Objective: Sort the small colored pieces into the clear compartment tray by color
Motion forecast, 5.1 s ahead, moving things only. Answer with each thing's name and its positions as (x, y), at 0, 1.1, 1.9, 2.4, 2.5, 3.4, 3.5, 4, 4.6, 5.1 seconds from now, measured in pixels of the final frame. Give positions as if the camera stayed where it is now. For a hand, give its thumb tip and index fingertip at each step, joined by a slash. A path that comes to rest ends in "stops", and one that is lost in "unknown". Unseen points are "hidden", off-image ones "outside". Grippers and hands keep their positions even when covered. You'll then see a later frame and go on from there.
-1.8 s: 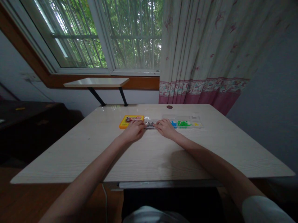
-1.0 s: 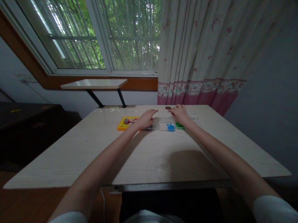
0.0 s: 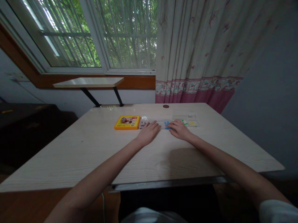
left hand: (155, 132)/(161, 127) (173, 127)/(179, 120) (172, 129)/(178, 125) (187, 123)/(188, 113) (188, 124)/(190, 115) (189, 128)/(192, 126) (190, 129)/(192, 125) (190, 129)/(192, 125) (190, 130)/(192, 126) (136, 113)/(133, 112)
right hand: (170, 129)/(166, 127) (187, 123)/(184, 120) (192, 118)/(190, 113) (199, 115)/(195, 113) (201, 117)/(196, 115) (204, 129)/(198, 126) (204, 129)/(198, 125) (203, 129)/(197, 125) (202, 127)/(197, 124) (181, 120)/(178, 119)

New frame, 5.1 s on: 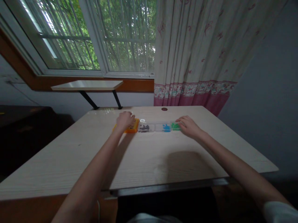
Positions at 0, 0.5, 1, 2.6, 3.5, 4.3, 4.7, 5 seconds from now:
yellow printed box: (129, 126) (127, 125) (129, 112) (201, 113) (203, 111) stops
clear case of dark pieces: (146, 128) (146, 128) (146, 128) (145, 127) (194, 114) (207, 119) stops
left hand: (134, 116)/(132, 115) (125, 122)/(117, 126) (122, 114)/(120, 114) (143, 131)/(142, 125) (158, 126)/(156, 118) (159, 132)/(158, 126) (162, 129)/(159, 124) (163, 130)/(160, 125)
right hand: (179, 123)/(176, 122) (130, 119)/(137, 123) (136, 110)/(138, 107) (208, 110)/(212, 111) (198, 118)/(195, 113) (213, 124)/(208, 119) (182, 130)/(179, 121) (168, 133)/(164, 126)

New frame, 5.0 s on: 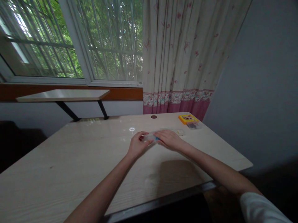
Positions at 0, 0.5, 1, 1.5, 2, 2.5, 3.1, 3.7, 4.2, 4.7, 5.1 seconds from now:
clear case of blue pieces: (153, 137) (196, 125) (200, 132) stops
clear case of green pieces: (167, 133) (167, 133) (167, 133) (167, 133) (170, 129) (209, 142) stops
small clear case for yellow pieces: (180, 133) (180, 133) (180, 133) (180, 133) (180, 133) (180, 133) (175, 142) (201, 149) (219, 150) stops
bunch of small yellow pieces: (178, 133) (178, 133) (178, 133) (178, 133) hidden hidden (171, 143) (199, 152) (215, 151) stops
left hand: (152, 140)/(149, 134) (154, 144)/(155, 143) (155, 143)/(155, 145) (166, 138)/(162, 127) (170, 136)/(167, 124) (179, 141)/(178, 129) (173, 148)/(172, 141) (153, 149)/(155, 147) (145, 148)/(146, 150) (147, 138)/(144, 134) (148, 141)/(140, 134)
right hand: (158, 142)/(154, 136) (201, 129)/(197, 124) (206, 136)/(201, 133) (197, 132)/(191, 129) (174, 127)/(174, 122) (214, 138)/(212, 136) (204, 134)/(203, 131) (204, 147)/(203, 142) (219, 147)/(220, 148) (180, 134)/(181, 127) (154, 140)/(157, 132)

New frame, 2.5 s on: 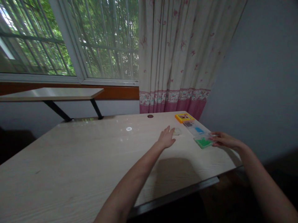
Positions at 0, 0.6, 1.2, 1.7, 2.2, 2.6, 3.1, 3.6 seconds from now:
small clear case for yellow pieces: (176, 132) (171, 142) (197, 148) (214, 149) stops
bunch of small yellow pieces: hidden (167, 143) (195, 152) (211, 150) stops
left hand: (175, 141)/(174, 129) (169, 148)/(168, 141) (149, 150)/(150, 148) (140, 149)/(141, 151) (142, 139)/(139, 134) (143, 141)/(136, 134) unknown
right hand: (210, 137)/(208, 135) (200, 134)/(199, 131) (200, 146)/(199, 142) (215, 146)/(215, 147) (176, 133)/(177, 127) (150, 140)/(153, 132) unknown

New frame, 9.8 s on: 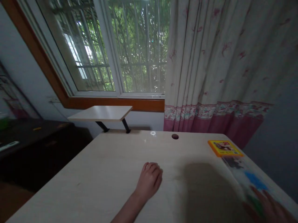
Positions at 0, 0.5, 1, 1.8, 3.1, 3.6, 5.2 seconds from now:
small clear case for yellow pieces: hidden hidden hidden (132, 159) (135, 160) (135, 157) (138, 156)
left hand: (160, 175)/(163, 175) (154, 177)/(157, 178) (154, 180)/(159, 172) (133, 163)/(134, 150) (133, 166)/(134, 152) (127, 157)/(130, 148) (137, 161)/(136, 149)

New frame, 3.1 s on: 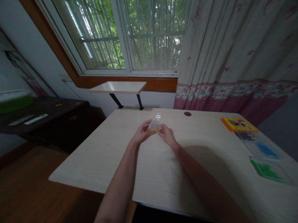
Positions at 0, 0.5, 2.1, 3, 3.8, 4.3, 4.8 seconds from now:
clear case of green pieces: (271, 171) (271, 171) (271, 171) (271, 171) (271, 171) (271, 171) (238, 167)
small clear case for yellow pieces: (155, 126) (154, 125) (158, 123) (144, 124) (141, 123) (144, 118) (143, 117)
left hand: (153, 131)/(152, 121) (147, 124)/(148, 119) (156, 127)/(155, 118) (141, 122)/(133, 119) (143, 127)/(141, 122) (146, 122)/(144, 115) (150, 137)/(149, 126)
right hand: (159, 132)/(157, 128) (160, 132)/(158, 125) (160, 128)/(161, 123) (161, 129)/(159, 127) (185, 141)/(182, 141) (272, 186)/(281, 168) (247, 186)/(244, 170)

